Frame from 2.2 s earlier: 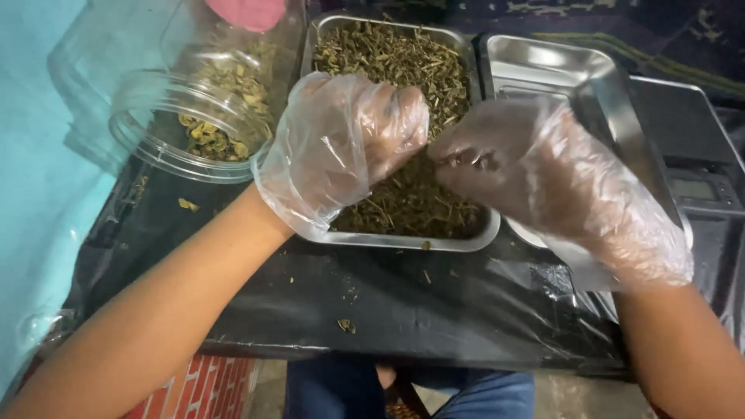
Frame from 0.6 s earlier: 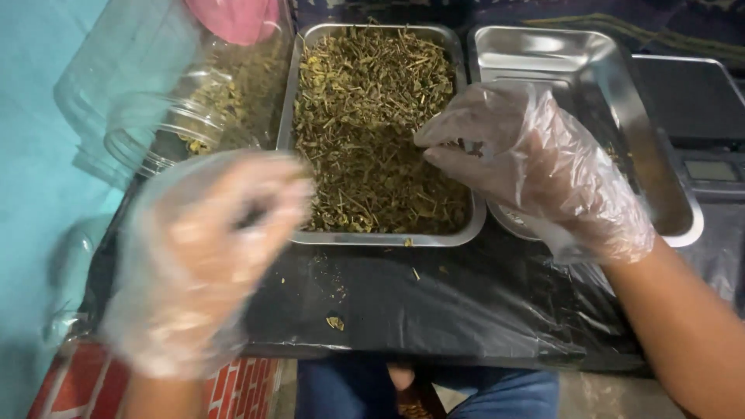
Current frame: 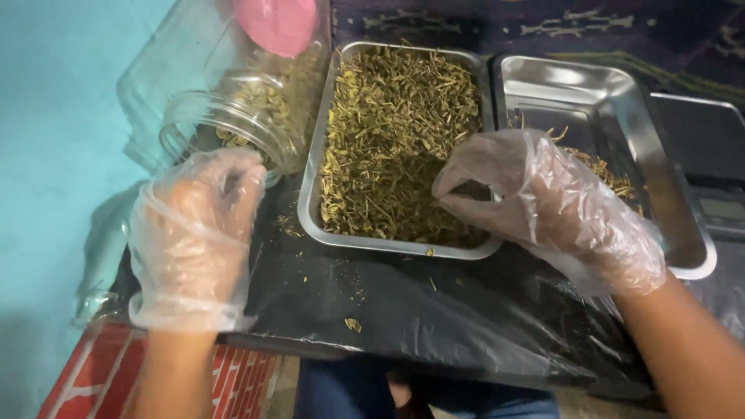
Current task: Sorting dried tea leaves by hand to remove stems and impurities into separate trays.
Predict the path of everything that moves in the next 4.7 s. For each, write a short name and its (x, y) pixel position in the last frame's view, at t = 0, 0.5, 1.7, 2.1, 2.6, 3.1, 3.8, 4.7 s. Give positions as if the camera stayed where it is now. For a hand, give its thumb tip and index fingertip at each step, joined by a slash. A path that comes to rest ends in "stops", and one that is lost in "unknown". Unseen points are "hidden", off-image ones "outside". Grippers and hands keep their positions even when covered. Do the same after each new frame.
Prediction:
dried tea sprig: (434, 196) (427, 204) (454, 168) (459, 166) (452, 168) (456, 158) (463, 139) hidden
left hand: (257, 165)/(254, 163) (408, 235)/(402, 189) (375, 171)/(384, 142) (370, 136)/(394, 129) (236, 169)/(235, 164) (353, 179)/(349, 189) (431, 170)/(410, 184) (320, 201)/(338, 210)
right hand: (442, 204)/(443, 192) (439, 214)/(446, 203) (456, 170)/(474, 169) (459, 168)/(478, 169) (457, 171)/(479, 173) (458, 158)/(478, 165) (465, 135)/(486, 138) (477, 178)/(477, 161)

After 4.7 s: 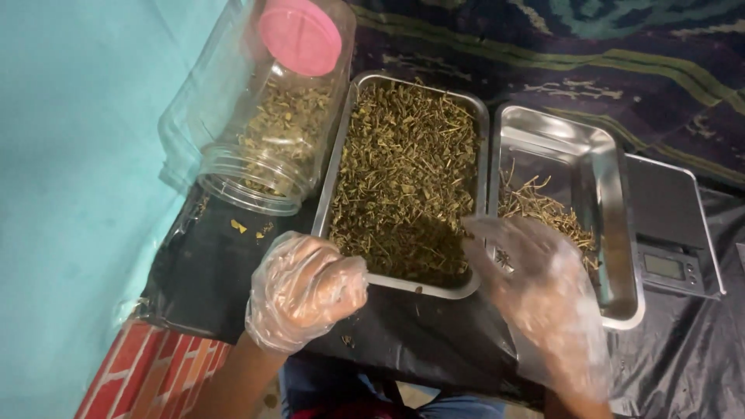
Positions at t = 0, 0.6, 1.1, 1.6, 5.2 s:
left hand: (342, 262)/(355, 270) (330, 254)/(328, 274) (332, 252)/(342, 269) (340, 256)/(335, 273) (433, 185)/(445, 177)
right hand: (469, 244)/(471, 230) (369, 167)/(374, 158) (535, 236)/(545, 200) (436, 222)/(441, 223) (632, 169)/(604, 150)

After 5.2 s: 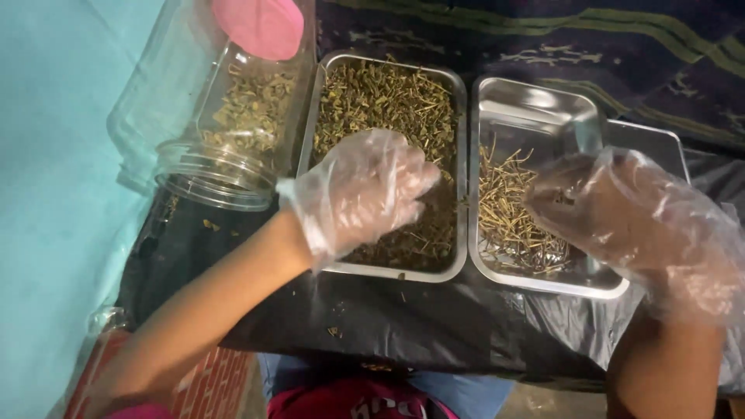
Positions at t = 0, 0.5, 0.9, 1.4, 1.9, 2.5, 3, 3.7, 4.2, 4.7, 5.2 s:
thin dried tea stem: hidden (450, 197) (439, 193) (428, 201) (439, 198) (456, 189) (464, 203) hidden hidden hidden hidden
thin dried tea stem: hidden hidden hidden hidden hidden hidden hidden (431, 210) (426, 217) (449, 205) hidden
left hand: (396, 176)/(408, 167) (358, 138)/(373, 149) (389, 174)/(406, 171) (410, 193)/(408, 197) (428, 210)/(422, 186) (408, 193)/(391, 203) (409, 189)/(387, 183) (414, 188)/(437, 184) (405, 224)/(397, 226) (223, 188)/(228, 194) (246, 228)/(240, 219)
right hand: (602, 144)/(573, 125) (457, 207)/(455, 193) (449, 201)/(443, 202) (432, 208)/(430, 205) (445, 196)/(452, 210) (465, 189)/(459, 196) (472, 208)/(486, 202) (430, 215)/(430, 224) (435, 219)/(433, 219) (459, 217)/(453, 215) (401, 198)/(385, 167)

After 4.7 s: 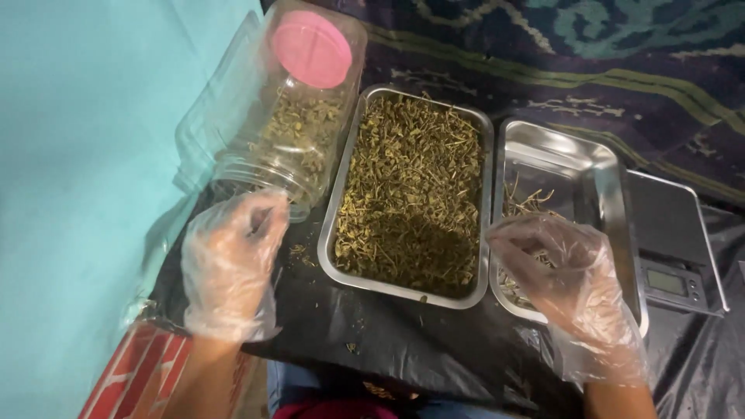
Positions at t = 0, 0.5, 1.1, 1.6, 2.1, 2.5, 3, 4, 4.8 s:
left hand: (274, 197)/(281, 203) (294, 237)/(292, 227) (439, 194)/(415, 196) (428, 210)/(411, 210) (428, 217)/(411, 224) (432, 233)/(407, 231) (428, 224)/(424, 222) (280, 234)/(277, 223) (338, 235)/(340, 222)
right hand: (495, 247)/(490, 245) (440, 224)/(428, 193) (430, 213)/(434, 203) (457, 209)/(455, 207) (457, 214)/(462, 213) (451, 229)/(444, 227) (483, 215)/(479, 214) (468, 231)/(466, 231) (438, 230)/(436, 223)

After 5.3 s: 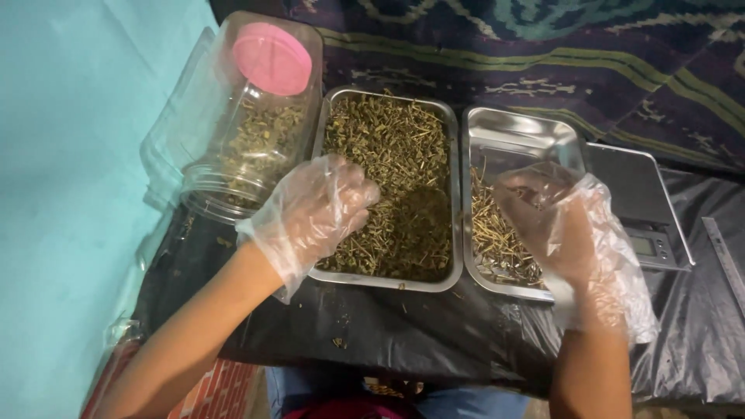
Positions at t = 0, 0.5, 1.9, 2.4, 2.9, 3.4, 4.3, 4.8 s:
left hand: (341, 205)/(357, 184) (372, 207)/(380, 197) (391, 220)/(393, 218) (404, 234)/(404, 224) (379, 221)/(380, 208) (392, 199)/(385, 202) (389, 207)/(393, 208) (382, 212)/(376, 227)
right hand: (498, 186)/(500, 178) (451, 203)/(466, 184) (420, 225)/(423, 222) (426, 231)/(427, 223) (425, 233)/(426, 223) (463, 211)/(464, 197) (405, 236)/(402, 234) (422, 234)/(416, 227)

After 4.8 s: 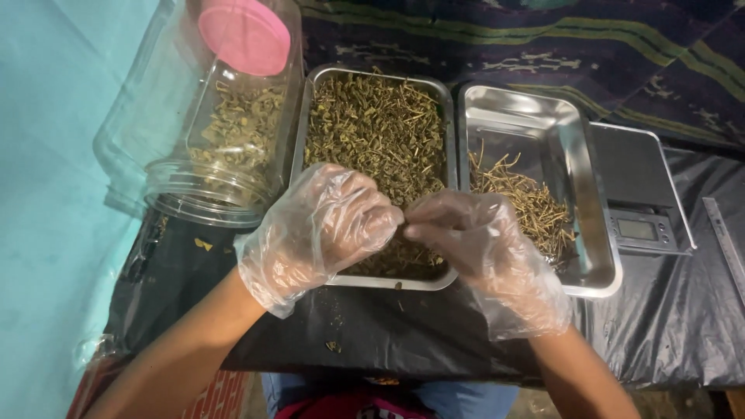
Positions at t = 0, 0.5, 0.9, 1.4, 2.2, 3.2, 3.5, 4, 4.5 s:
thin dried tea stem: (404, 225) (494, 185) hidden hidden hidden hidden hidden hidden hidden
left hand: (373, 207)/(368, 223) (378, 209)/(384, 199) (355, 183)/(365, 172) (356, 184)/(366, 172) (367, 190)/(373, 175) (360, 190)/(369, 187) (357, 190)/(369, 181) (361, 186)/(371, 187) (364, 185)/(374, 187)
right hand: (419, 233)/(411, 224) (503, 187)/(502, 171) (389, 250)/(368, 176) (415, 201)/(410, 174) (378, 247)/(404, 197) (411, 233)/(406, 193) (421, 191)/(446, 196) (405, 203)/(410, 184) (414, 213)/(430, 196)

